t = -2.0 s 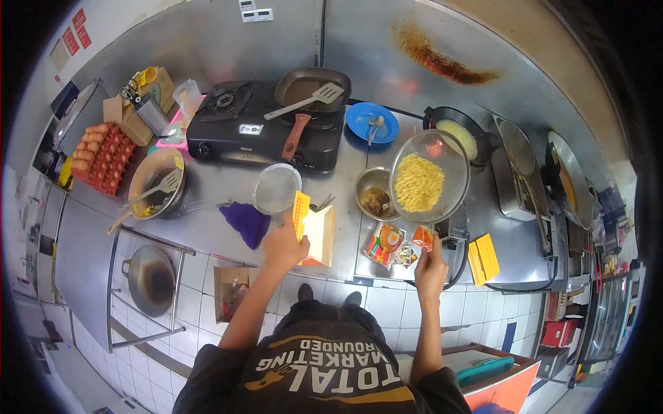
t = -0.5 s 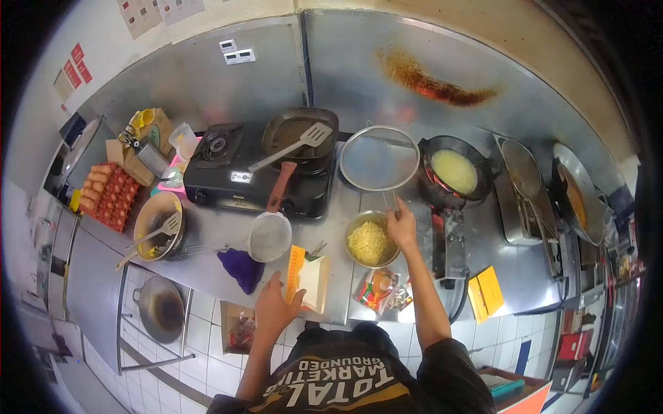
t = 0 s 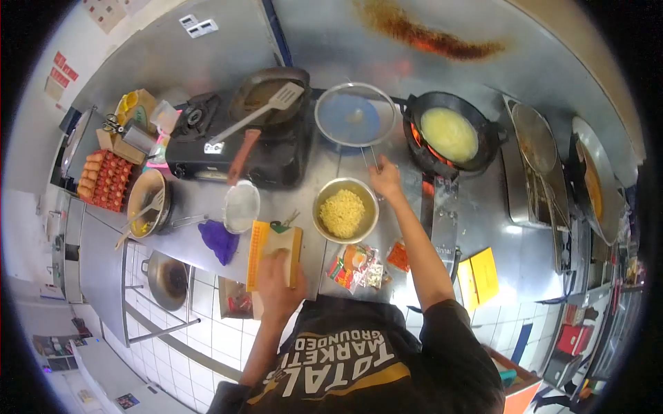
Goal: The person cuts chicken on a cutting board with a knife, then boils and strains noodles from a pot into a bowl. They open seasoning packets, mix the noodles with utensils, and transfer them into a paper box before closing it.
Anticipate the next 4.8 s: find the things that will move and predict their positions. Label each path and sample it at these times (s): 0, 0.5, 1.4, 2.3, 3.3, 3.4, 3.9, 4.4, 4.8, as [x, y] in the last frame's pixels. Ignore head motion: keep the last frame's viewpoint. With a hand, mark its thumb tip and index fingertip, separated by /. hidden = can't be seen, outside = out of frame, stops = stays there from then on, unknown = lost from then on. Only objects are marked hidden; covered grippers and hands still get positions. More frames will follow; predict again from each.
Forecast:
instant noodle wrapper: [352, 266] [361, 263] [419, 220] [483, 129] [488, 108] [492, 106] [496, 111] [225, 302] [205, 322]
dry noodle block: hidden hidden hidden [456, 115] [459, 129] [453, 136] stops
left hand: [300, 267]/[288, 251] [358, 280]/[342, 249] [420, 248]/[414, 195] [457, 99]/[467, 109] [465, 109]/[456, 105] [467, 110]/[459, 102] [469, 94]/[466, 95] [222, 289]/[245, 256] [211, 329]/[214, 323]
right hand: [370, 167]/[380, 153] [377, 248]/[376, 244] [448, 216]/[444, 220] [499, 166]/[505, 167] [498, 95]/[499, 98] [499, 95]/[500, 99] [509, 118]/[510, 121] [278, 285]/[271, 270] [203, 341]/[199, 335]

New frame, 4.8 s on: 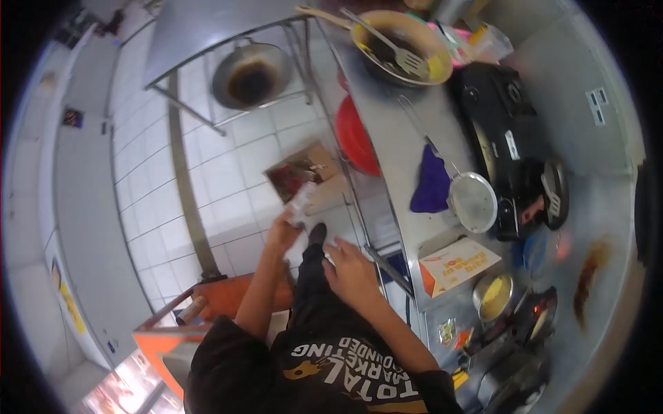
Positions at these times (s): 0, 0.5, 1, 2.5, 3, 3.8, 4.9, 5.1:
steel mixing bowl: [494, 296] [494, 296] [487, 299] [478, 299] stops
cooked yellow noodles: [495, 295] [495, 295] [482, 294] [478, 296] [478, 296] [478, 296] [488, 301] [483, 300]
instant noodle wrapper: [301, 203] [285, 161] [322, 170] hidden hidden hidden hidden hidden
metal fork: hidden hidden hidden [529, 250] [527, 262] [512, 303] [507, 308] [501, 304]
metal spoon: hidden hidden hidden [532, 254] [528, 264] [512, 314] [499, 322] [492, 325]
left hand: [295, 214]/[299, 207] [284, 162]/[291, 165] [364, 195]/[368, 187] [523, 256]/[520, 250] [520, 260]/[519, 253] [502, 308]/[497, 307] [507, 305]/[508, 304] [501, 302]/[503, 300]
right hand: [330, 264]/[333, 252] [471, 323]/[469, 326] [471, 319]/[465, 318] [527, 281]/[528, 286] [532, 284]/[530, 290] [497, 321]/[501, 315] [500, 332]/[498, 328] [495, 330]/[492, 327]

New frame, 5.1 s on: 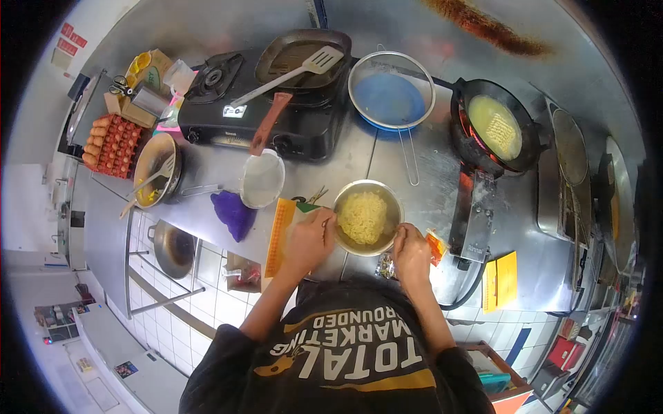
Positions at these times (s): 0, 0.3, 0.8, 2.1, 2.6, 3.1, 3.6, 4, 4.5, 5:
metal fork: [338, 218] [335, 222] [316, 233] hidden [308, 240] [336, 228] [339, 222] [345, 217] [349, 214] [344, 220]
left hand: [334, 218]/[336, 214] [334, 223]/[336, 221] [316, 222]/[316, 209] [235, 2]/outside [310, 255]/[307, 227] [338, 231]/[337, 226] [328, 220]/[332, 217] [341, 219]/[342, 216] stops

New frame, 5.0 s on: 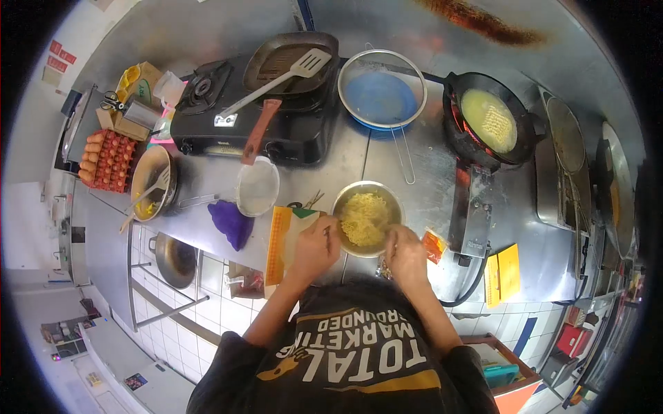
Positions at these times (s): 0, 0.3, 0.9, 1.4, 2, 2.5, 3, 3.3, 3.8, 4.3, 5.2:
metal fork: [340, 225] [340, 226] [332, 217] [339, 219] [339, 218] [336, 222] [337, 221] [336, 223] [340, 229] [330, 225] [331, 238]
left hand: [336, 224]/[336, 220] [336, 225]/[338, 223] [326, 215]/[330, 217] [335, 220]/[338, 222] [336, 219]/[336, 217] [330, 220]/[332, 217] [332, 222]/[336, 219] [326, 226]/[330, 224] [332, 227]/[334, 228] [323, 232]/[324, 228] [320, 236]/[322, 237]
right hand: [391, 235]/[391, 228] [399, 237]/[397, 231] [411, 231]/[407, 226] [400, 228]/[397, 225] [398, 223]/[396, 222] [397, 233]/[398, 230] [395, 228]/[395, 223] [403, 235]/[400, 231] [402, 234]/[395, 234] [399, 236]/[397, 232] [396, 236]/[390, 234]

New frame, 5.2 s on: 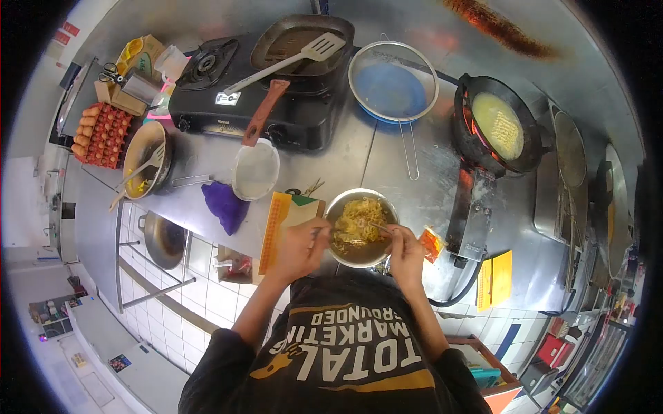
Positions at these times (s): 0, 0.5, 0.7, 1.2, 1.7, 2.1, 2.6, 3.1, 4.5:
metal spoon: [378, 226] [387, 238] [387, 235] [389, 233] [385, 242] [389, 241] [369, 243] [380, 238] [372, 249]
right hand: [398, 233]/[391, 230] [403, 238]/[397, 237] [406, 238]/[400, 237] [410, 240]/[406, 235] [395, 243]/[390, 239] [399, 239]/[398, 236] [384, 255]/[383, 251] [390, 243]/[387, 240] [382, 258]/[380, 252]

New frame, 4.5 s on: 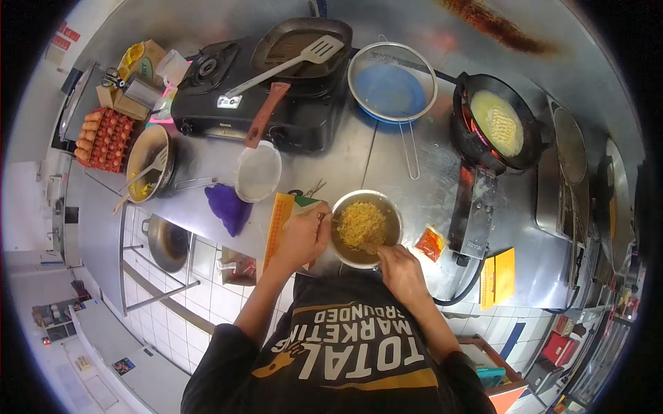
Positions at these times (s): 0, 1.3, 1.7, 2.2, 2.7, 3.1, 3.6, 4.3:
cooked yellow noodles: [363, 225] [363, 223] [362, 242] [361, 232] [364, 236] stops
metal fork: [334, 217] [338, 215] [338, 232] [320, 237] [333, 234] [334, 165] [376, 108] [377, 97]
metal spoon: [374, 247] [393, 232] [388, 252] [385, 247] [378, 248] [389, 256] [389, 259] [382, 255]
left hand: [327, 221]/[326, 217] [329, 217]/[330, 214] [334, 229]/[335, 234] [309, 235]/[312, 238] [329, 229]/[328, 230] [303, 161]/[309, 164] [368, 121]/[365, 118] [285, 279]/[264, 273]
right hand: [384, 257]/[382, 250] [402, 239]/[403, 236] [397, 246]/[391, 249] [414, 249]/[403, 250] [384, 262]/[385, 256] [391, 266]/[392, 260] [400, 273]/[399, 264] [388, 237]/[412, 210]

